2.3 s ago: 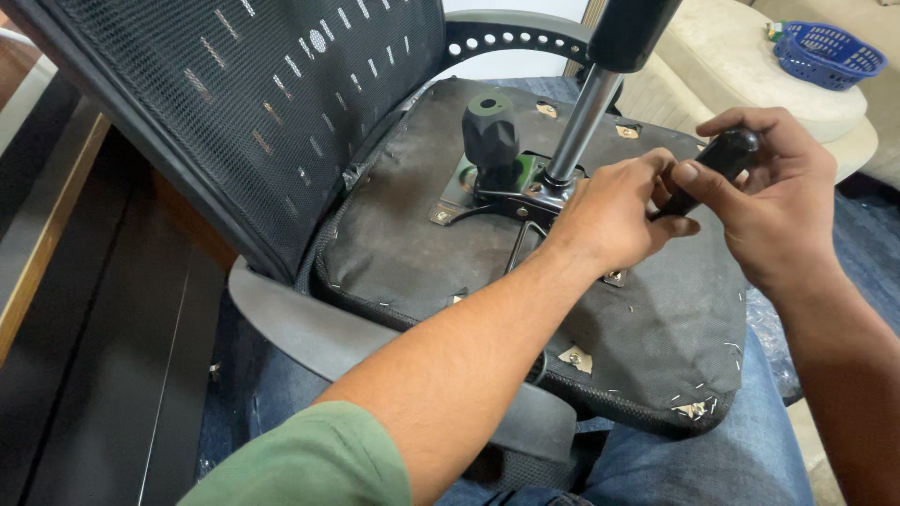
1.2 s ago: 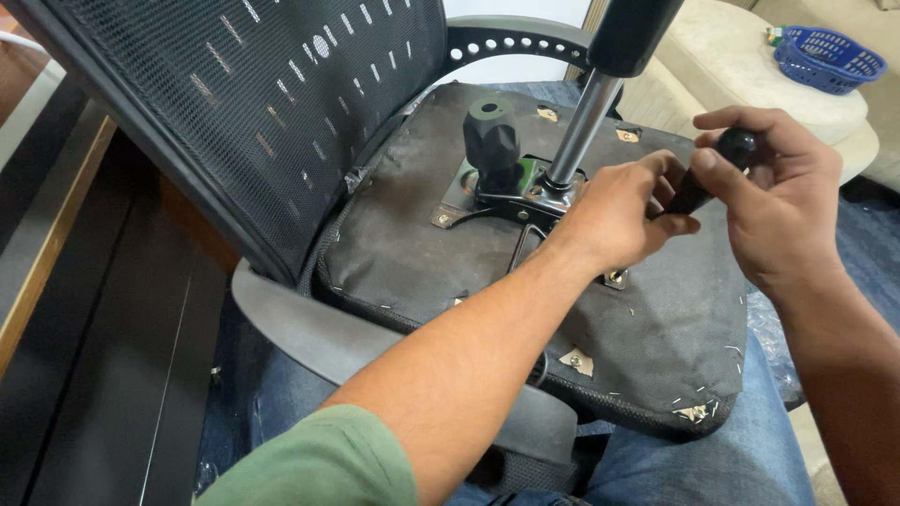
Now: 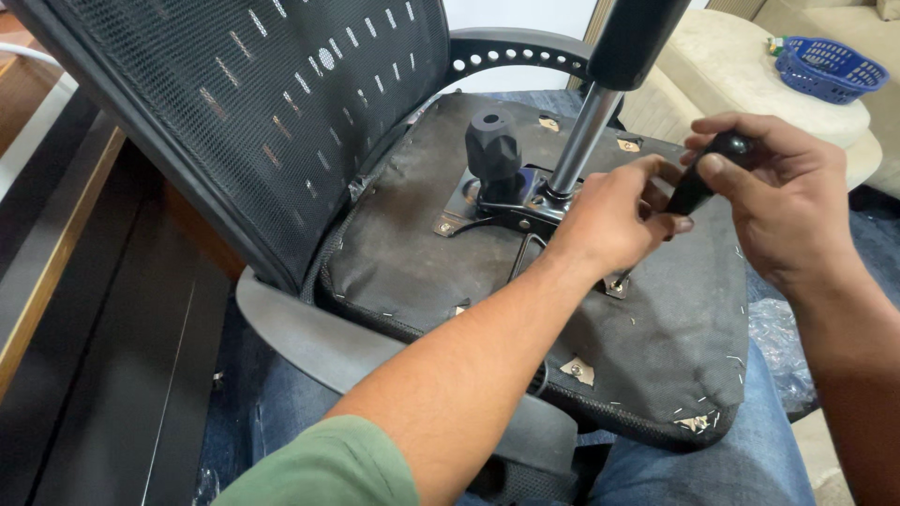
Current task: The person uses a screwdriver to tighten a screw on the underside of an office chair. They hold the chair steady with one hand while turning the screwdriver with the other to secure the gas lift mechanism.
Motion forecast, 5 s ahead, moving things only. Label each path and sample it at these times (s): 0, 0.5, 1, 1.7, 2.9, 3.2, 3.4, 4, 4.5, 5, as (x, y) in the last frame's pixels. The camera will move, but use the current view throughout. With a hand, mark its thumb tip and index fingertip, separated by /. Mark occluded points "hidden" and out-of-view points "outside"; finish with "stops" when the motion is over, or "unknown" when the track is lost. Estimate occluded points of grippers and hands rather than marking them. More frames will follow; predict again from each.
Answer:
left hand: (689, 223)/(682, 178) (658, 220)/(676, 186) (674, 227)/(685, 187) (687, 232)/(675, 184) (688, 218)/(686, 172) (680, 215)/(686, 173) (695, 229)/(679, 190) (681, 218)/(692, 186) (692, 225)/(686, 183) (678, 223)/(691, 189)
right hand: (702, 164)/(704, 127) (703, 178)/(704, 126) (710, 169)/(704, 123) (691, 173)/(697, 129) (704, 158)/(702, 126) (718, 170)/(709, 124) (686, 177)/(700, 132) (713, 176)/(710, 118) (688, 178)/(708, 130) (707, 172)/(702, 118)

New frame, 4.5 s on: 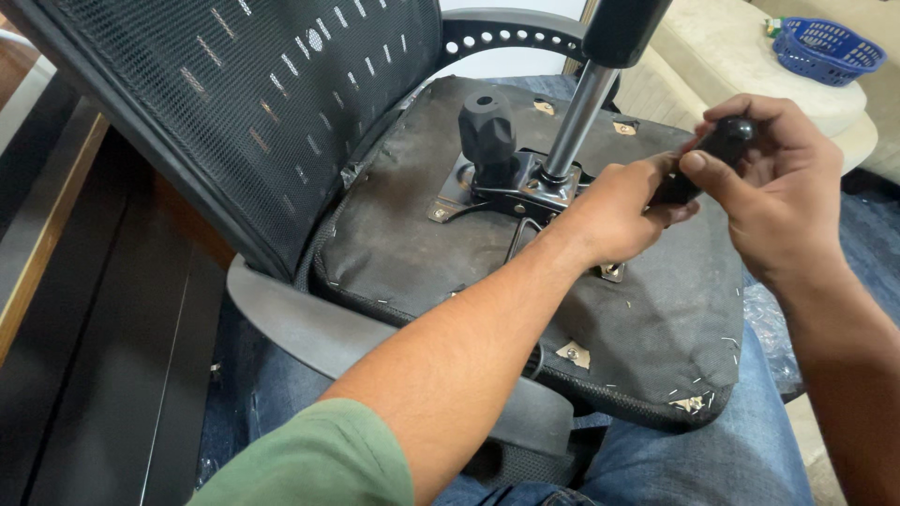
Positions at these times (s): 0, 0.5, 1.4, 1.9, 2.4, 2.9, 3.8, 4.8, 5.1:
black-handled screwdriver: (678, 187) (680, 180) (686, 182) (690, 184) (685, 184) (681, 177) (683, 177) (678, 180) (672, 170)
left hand: (693, 211)/(687, 169) (678, 210)/(692, 175) (697, 202)/(698, 134) (698, 209)/(683, 137) (703, 223)/(679, 172) (690, 207)/(681, 152) (693, 207)/(684, 161) (696, 204)/(663, 131) (672, 188)/(663, 118)
right hand: (689, 163)/(711, 113) (709, 156)/(705, 101) (716, 158)/(723, 105) (707, 165)/(719, 122) (703, 167)/(722, 117) (712, 163)/(716, 117) (703, 168)/(740, 103) (690, 165)/(709, 107) (700, 164)/(700, 96)

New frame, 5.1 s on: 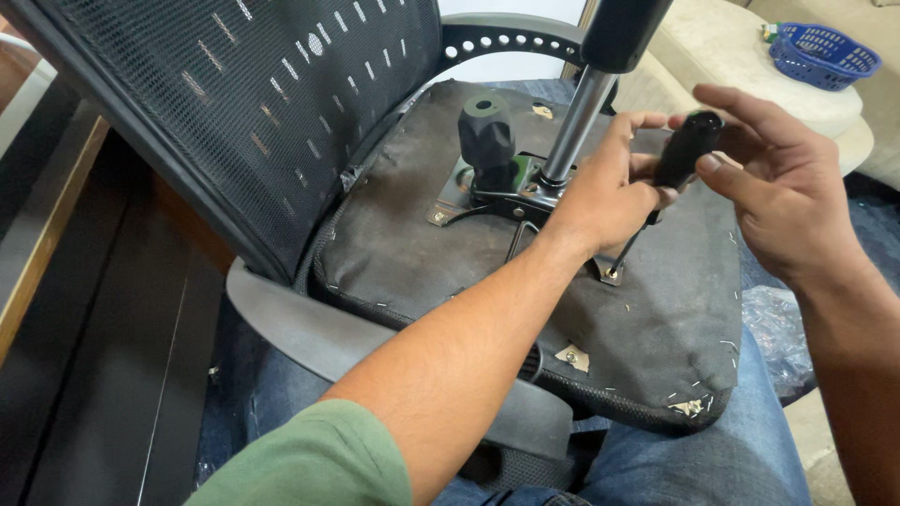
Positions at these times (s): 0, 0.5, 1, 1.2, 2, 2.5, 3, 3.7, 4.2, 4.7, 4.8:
black-handled screwdriver: (672, 171) (681, 184) (683, 178) (687, 185) (682, 177) (680, 189) (684, 177) (681, 172) (681, 187) (684, 175) (684, 178)
left hand: (672, 190)/(664, 120) (702, 214)/(673, 152) (672, 203)/(674, 130) (702, 214)/(688, 145) (676, 196)/(680, 151) (702, 214)/(672, 176) (685, 204)/(685, 152) (677, 192)/(674, 122) (698, 216)/(679, 162) (675, 200)/(678, 136) (689, 209)/(684, 141)
right hand: (700, 166)/(700, 98) (682, 169)/(726, 109) (710, 160)/(712, 100) (696, 163)/(724, 108) (713, 166)/(712, 100) (679, 178)/(715, 121) (705, 160)/(718, 99) (727, 160)/(735, 99) (687, 175)/(735, 116) (718, 155)/(719, 99) (705, 156)/(722, 102)

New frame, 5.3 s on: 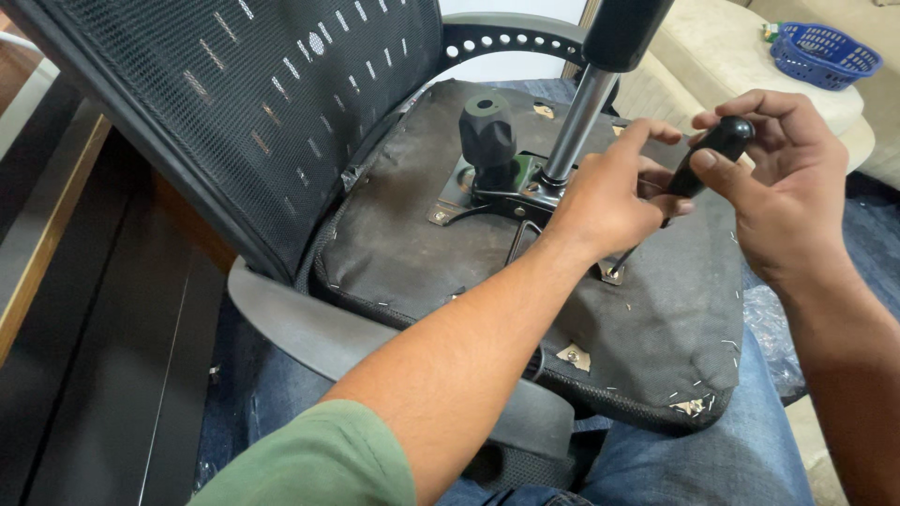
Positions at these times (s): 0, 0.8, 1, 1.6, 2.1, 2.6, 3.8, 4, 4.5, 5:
left hand: (688, 212)/(670, 142) (705, 213)/(680, 165) (689, 208)/(676, 151) (701, 218)/(681, 175) (672, 193)/(677, 143) (696, 219)/(685, 157) (688, 216)/(679, 147) (685, 208)/(684, 151) (691, 223)/(679, 168) (688, 214)/(686, 163)
right hand: (699, 164)/(731, 114) (689, 167)/(732, 113) (708, 146)/(708, 105) (675, 166)/(722, 121) (717, 157)/(719, 95) (678, 173)/(722, 116) (701, 154)/(708, 110) (724, 161)/(714, 108) (694, 160)/(712, 129) (703, 167)/(718, 97)

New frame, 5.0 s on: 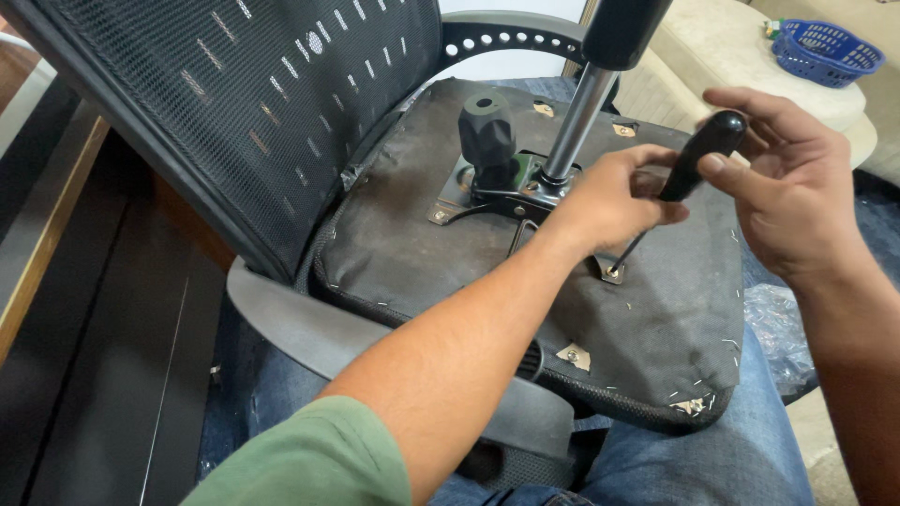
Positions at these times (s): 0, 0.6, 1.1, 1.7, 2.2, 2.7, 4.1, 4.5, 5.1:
left hand: (686, 213)/(684, 162) (669, 209)/(677, 164) (699, 211)/(672, 161) (675, 206)/(684, 170) (695, 221)/(670, 184) (671, 205)/(680, 162) (701, 221)/(685, 174) (674, 201)/(682, 147) (699, 218)/(678, 181)
right hand: (701, 166)/(716, 96) (711, 151)/(712, 99) (679, 161)/(713, 107) (720, 167)/(710, 109) (675, 169)/(700, 128) (725, 154)/(715, 102) (686, 170)/(715, 129) (728, 152)/(716, 102) (679, 163)/(706, 122)

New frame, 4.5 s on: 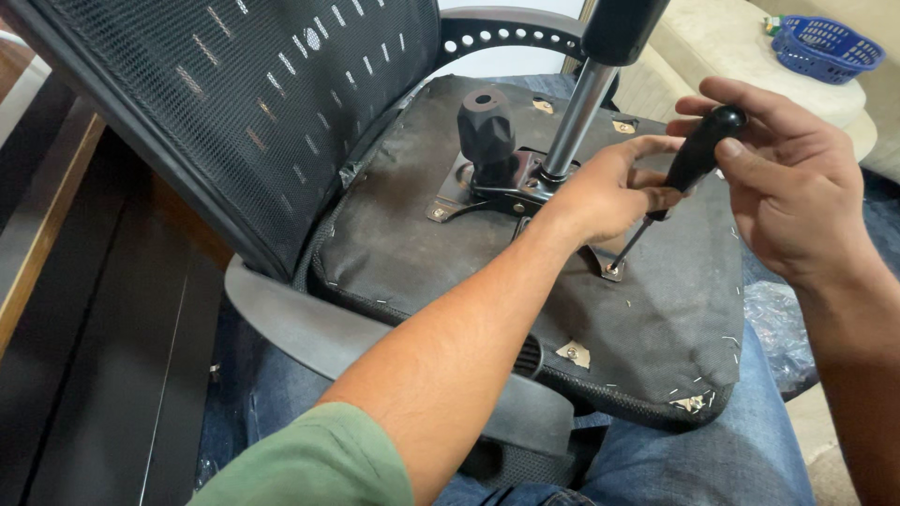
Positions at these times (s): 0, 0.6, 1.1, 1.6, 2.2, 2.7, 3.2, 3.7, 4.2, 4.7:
left hand: (674, 198)/(682, 144) (700, 215)/(678, 178) (667, 198)/(678, 154) (694, 210)/(674, 172) (688, 208)/(681, 165) (686, 201)/(672, 159) (694, 216)/(681, 163) (679, 200)/(678, 157) (697, 219)/(682, 179) (677, 196)/(689, 155)
right hand: (729, 148)/(716, 98) (679, 160)/(706, 118) (715, 147)/(711, 98) (700, 152)/(730, 115) (696, 148)/(706, 107) (713, 137)/(703, 86) (697, 160)/(718, 108) (740, 139)/(722, 92) (690, 156)/(706, 125) (730, 151)/(719, 96)

